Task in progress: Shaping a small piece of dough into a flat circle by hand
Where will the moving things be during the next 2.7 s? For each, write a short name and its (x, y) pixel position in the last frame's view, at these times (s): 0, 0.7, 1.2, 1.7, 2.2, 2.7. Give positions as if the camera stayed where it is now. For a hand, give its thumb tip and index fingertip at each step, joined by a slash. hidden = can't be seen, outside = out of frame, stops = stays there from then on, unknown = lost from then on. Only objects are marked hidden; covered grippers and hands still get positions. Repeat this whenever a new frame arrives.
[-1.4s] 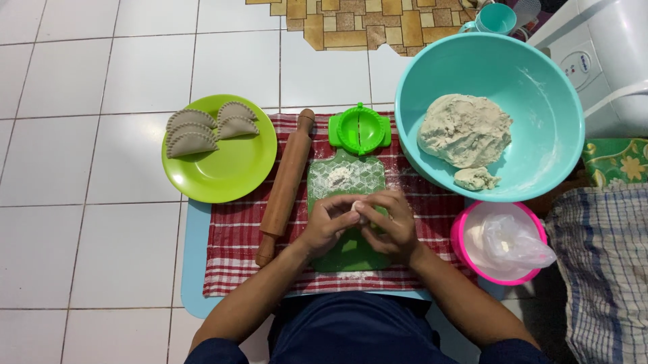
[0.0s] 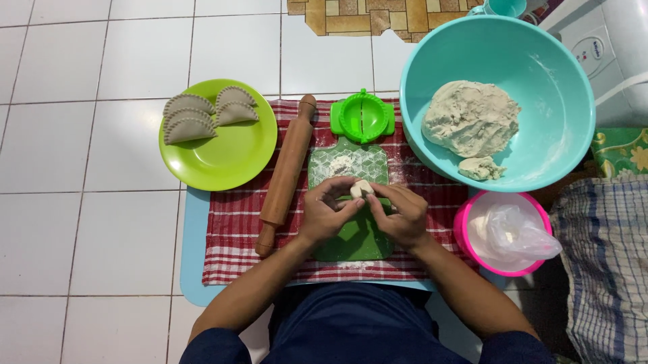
small piece of dough: (361, 189) (355, 193) (360, 193) (352, 196) (364, 212) (362, 213)
left hand: (363, 201)/(353, 175) (361, 202)/(357, 180) (365, 204)/(357, 177) (362, 203)/(355, 178) (365, 207)/(364, 179) (371, 224)/(366, 181)
right hand: (369, 194)/(370, 185) (363, 199)/(366, 194) (372, 191)/(372, 184) (356, 215)/(360, 185) (359, 212)/(360, 199) (357, 216)/(349, 198)

